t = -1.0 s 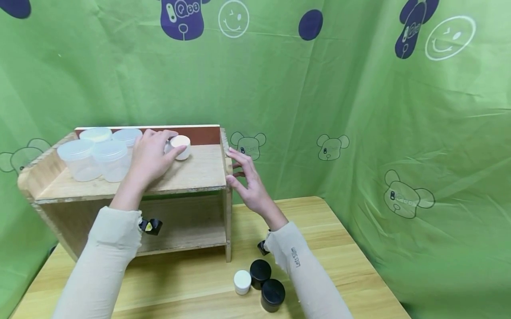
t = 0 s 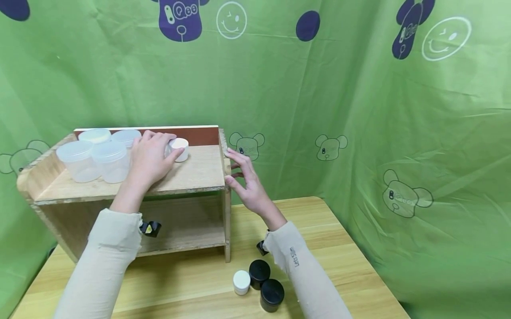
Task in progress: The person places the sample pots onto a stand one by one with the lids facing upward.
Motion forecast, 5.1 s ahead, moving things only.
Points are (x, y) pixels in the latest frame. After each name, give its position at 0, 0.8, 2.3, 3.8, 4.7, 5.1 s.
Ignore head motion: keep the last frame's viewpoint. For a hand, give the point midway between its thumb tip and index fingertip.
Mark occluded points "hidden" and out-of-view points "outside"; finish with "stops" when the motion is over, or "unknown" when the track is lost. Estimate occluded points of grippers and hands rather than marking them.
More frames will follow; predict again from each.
small white pot: (241, 283) (241, 283) (241, 283) (240, 282) (228, 251) (218, 230)
left hand: (193, 143) (196, 142) (249, 266) (254, 278) (241, 248) (231, 227)

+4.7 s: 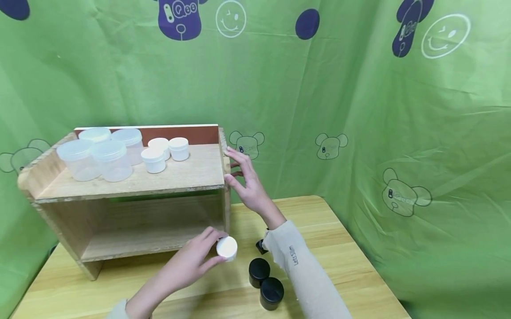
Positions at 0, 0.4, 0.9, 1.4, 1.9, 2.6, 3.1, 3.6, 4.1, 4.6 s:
small white pot: (227, 249) (217, 228) (203, 191) (189, 162) (181, 151) (179, 156) stops
left hand: (241, 246) (230, 225) (215, 191) (201, 160) (193, 150) (190, 152) (190, 151) (189, 152) (190, 151) (196, 158)

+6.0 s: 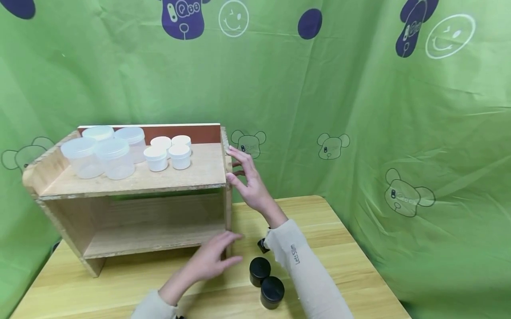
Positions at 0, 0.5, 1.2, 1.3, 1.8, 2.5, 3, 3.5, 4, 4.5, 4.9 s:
black pot: (259, 270) (259, 271) (256, 271) (255, 270) (245, 268) (223, 248) (216, 225) (213, 199) (207, 167) (204, 146) (203, 137)
left hand: (255, 245) (275, 268) (273, 266) (271, 265) (261, 264) (240, 244) (233, 222) (228, 198) (221, 164) (219, 142) (218, 133)

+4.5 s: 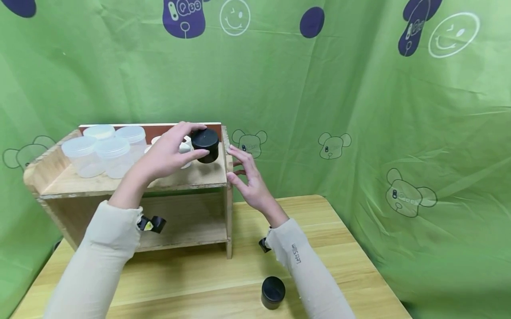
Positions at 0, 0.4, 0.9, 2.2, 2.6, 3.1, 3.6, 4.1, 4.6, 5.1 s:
left hand: (220, 141) (219, 132) (219, 130) (219, 137) (220, 134) (226, 141) (234, 211) (266, 275) (286, 287) (288, 288)

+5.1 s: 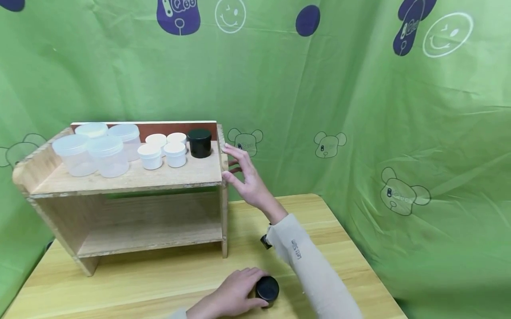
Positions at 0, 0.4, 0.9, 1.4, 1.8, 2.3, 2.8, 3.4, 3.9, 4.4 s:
black pot: (267, 291) (265, 292) (258, 282) (239, 244) (221, 202) (201, 161) (198, 148) (198, 150) (198, 154) hidden
left hand: (283, 286) (281, 286) (274, 278) (255, 242) (235, 199) (216, 157) (212, 143) (211, 146) (212, 148) unknown

